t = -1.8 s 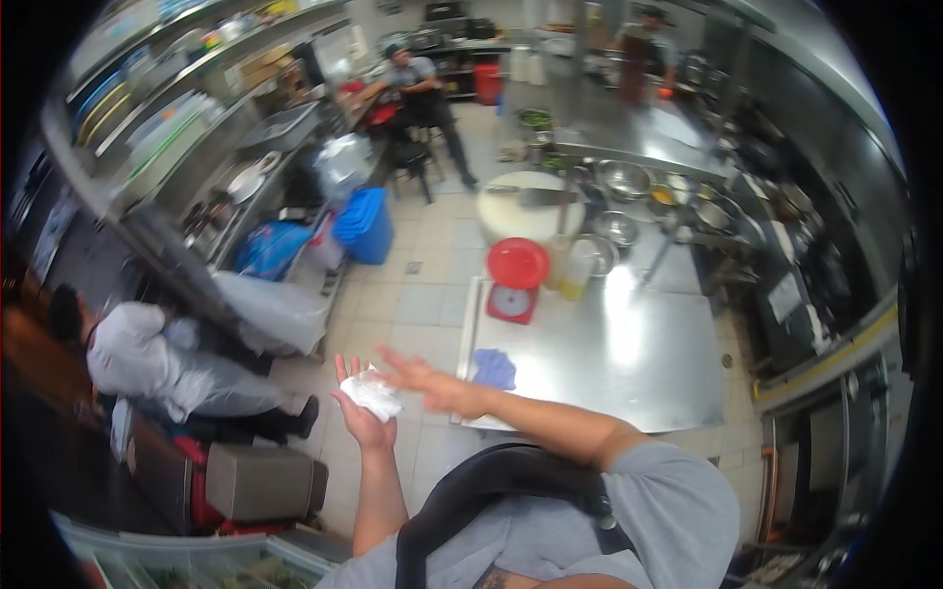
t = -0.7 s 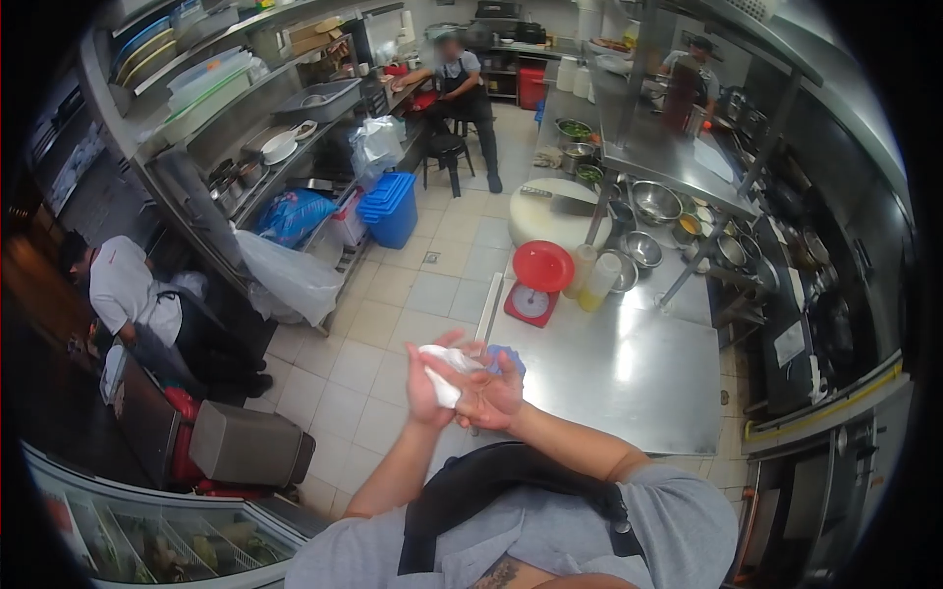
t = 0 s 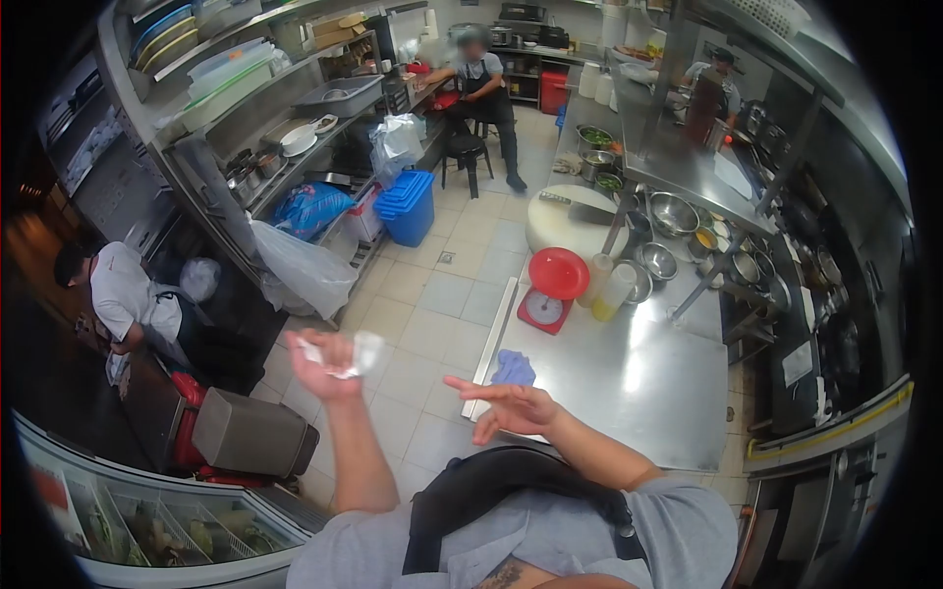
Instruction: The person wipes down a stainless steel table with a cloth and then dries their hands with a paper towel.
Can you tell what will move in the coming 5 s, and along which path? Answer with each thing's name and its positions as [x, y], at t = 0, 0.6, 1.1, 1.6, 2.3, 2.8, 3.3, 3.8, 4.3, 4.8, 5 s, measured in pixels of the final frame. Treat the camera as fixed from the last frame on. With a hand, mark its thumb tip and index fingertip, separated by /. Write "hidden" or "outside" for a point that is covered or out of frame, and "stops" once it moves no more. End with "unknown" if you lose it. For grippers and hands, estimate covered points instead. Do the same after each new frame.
white paper towel: [358, 355] [422, 378] [462, 344] [498, 375] [491, 388] [546, 325] [500, 393] [503, 381] [558, 335] [534, 387] [578, 343]
left hand: [288, 337]/[313, 347] [365, 330]/[396, 330] [542, 404]/[507, 330] [514, 408]/[508, 336] [499, 444]/[519, 382] [420, 392]/[458, 347] [475, 429]/[503, 373] [471, 388]/[492, 340] [433, 341]/[462, 321] [491, 357]/[532, 340] [505, 357]/[517, 340]
right hand: [524, 388]/[463, 393] [469, 424]/[440, 392] [520, 336]/[494, 314] [490, 384]/[480, 386] [471, 393]/[499, 399] [547, 329]/[542, 344] [484, 412]/[505, 414] [484, 401]/[489, 409] [556, 364]/[555, 357] [550, 405]/[531, 402] [582, 366]/[570, 342]

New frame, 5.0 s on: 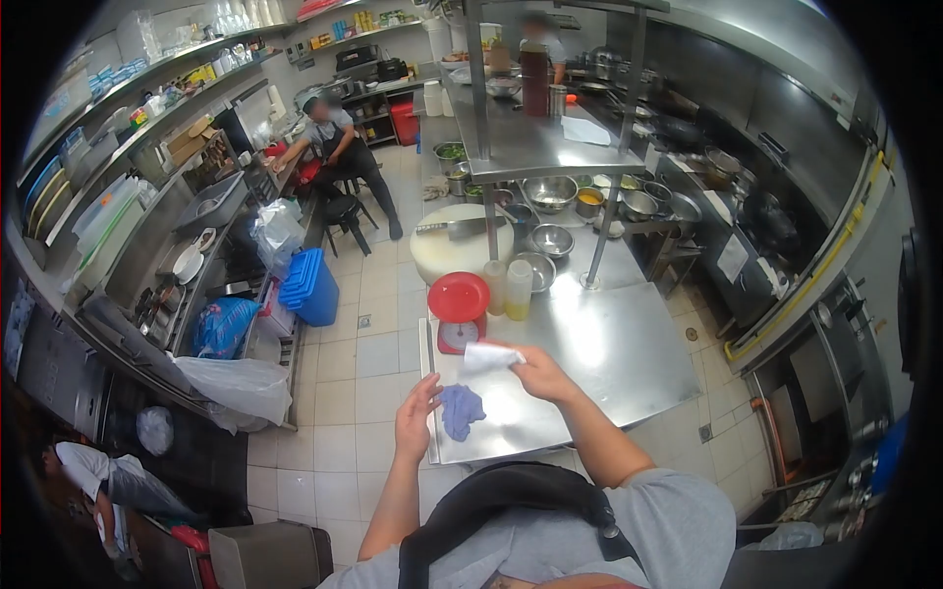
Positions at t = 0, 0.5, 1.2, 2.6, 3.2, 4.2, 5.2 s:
white paper towel: [491, 356] [417, 369] [342, 380] [402, 362] [410, 376] [410, 347] [607, 474]
left hand: [428, 400]/[436, 378] [413, 394]/[428, 372] [323, 377]/[350, 371] [370, 379]/[381, 376] [421, 414]/[414, 394] [468, 398]/[430, 353] [460, 446]/[465, 432]
right hand: [504, 375]/[484, 359] [431, 429]/[422, 377] [444, 390]/[428, 358] [438, 332]/[430, 338] [443, 344]/[402, 350] [462, 330]/[431, 316] [601, 577]/[479, 565]

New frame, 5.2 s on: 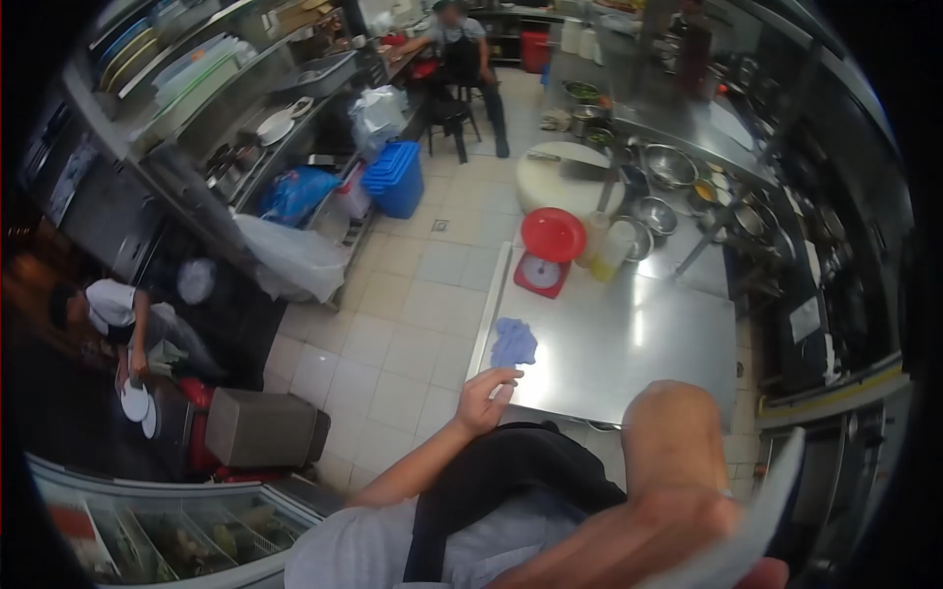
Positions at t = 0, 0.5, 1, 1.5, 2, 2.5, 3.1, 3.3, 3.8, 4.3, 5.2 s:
white paper towel: [751, 530] [726, 554] [796, 550] [741, 566] [771, 553] [839, 520] [831, 526] [834, 532] [818, 549] [820, 555] [729, 571]
left hand: [510, 390]/[519, 377] [507, 379]/[522, 372] [501, 375]/[517, 375] [503, 368]/[523, 364] [506, 366]/[526, 365] [523, 368]/[542, 369] [526, 371]/[543, 371] [525, 370]/[543, 370] [525, 372]/[543, 374] [530, 374]/[547, 377] [533, 377]/[551, 380]
right hand: outside [754, 497]/[724, 571] outside outside [718, 576]/[701, 576] [806, 563]/[765, 566] [788, 579]/[747, 586] [798, 571]/[756, 582] [792, 572]/[746, 583] [758, 579]/[741, 567] [726, 550]/[708, 565]

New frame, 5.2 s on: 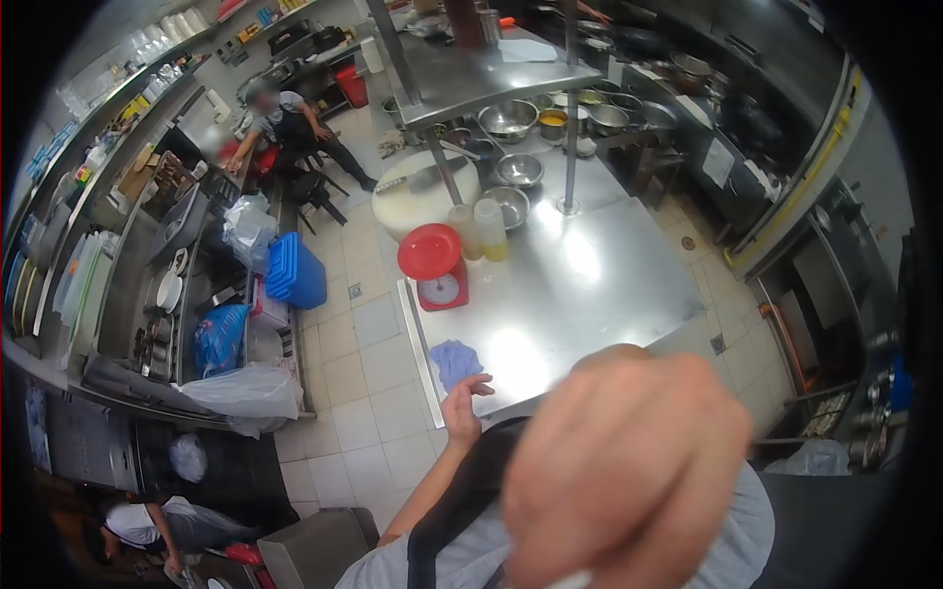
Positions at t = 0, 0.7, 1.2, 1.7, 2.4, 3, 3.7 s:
white paper towel: [572, 580] [485, 332] [432, 332] [499, 318] [523, 433] [544, 555] [524, 326]
left hand: [464, 389]/[486, 381] [449, 378]/[476, 369] [413, 328]/[431, 299] [399, 365]/[391, 333] [488, 569]/[494, 581] [491, 553]/[503, 570] [516, 362]/[522, 339]
right hand: [530, 565]/[545, 572] [497, 341]/[488, 328] [469, 355]/[448, 302] [558, 325]/[529, 296] outside/[386, 581] [533, 489]/[422, 420] [517, 321]/[503, 302]

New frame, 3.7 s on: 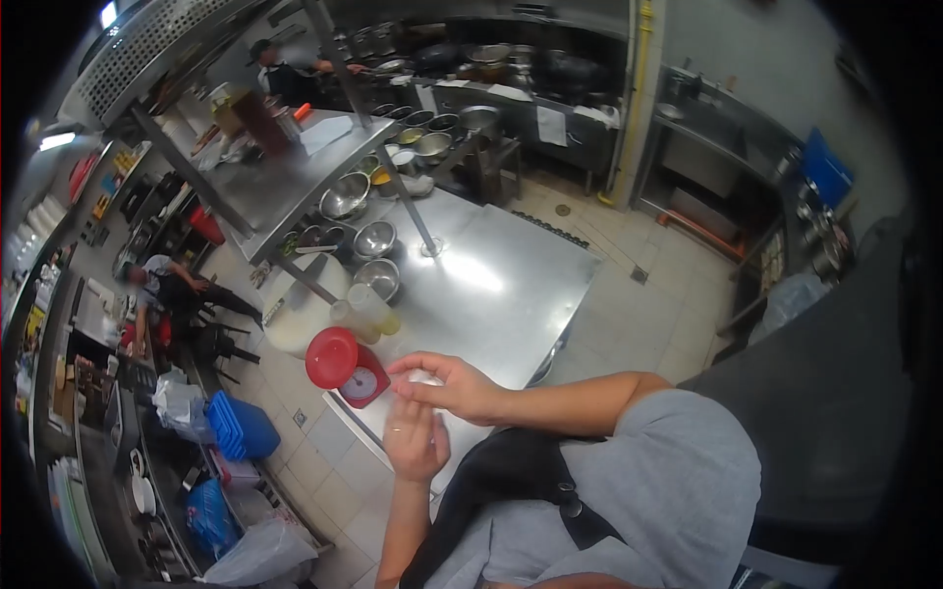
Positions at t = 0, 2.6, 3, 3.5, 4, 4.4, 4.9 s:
white paper towel: [420, 386] hidden hidden hidden [180, 506] [179, 511] [223, 532]
left hand: [435, 418]/[428, 396] [534, 503]/[513, 491] [467, 578]/[450, 572] outside/[414, 585] [331, 567]/[323, 560] [288, 544]/[287, 539] [257, 559]/[255, 555]

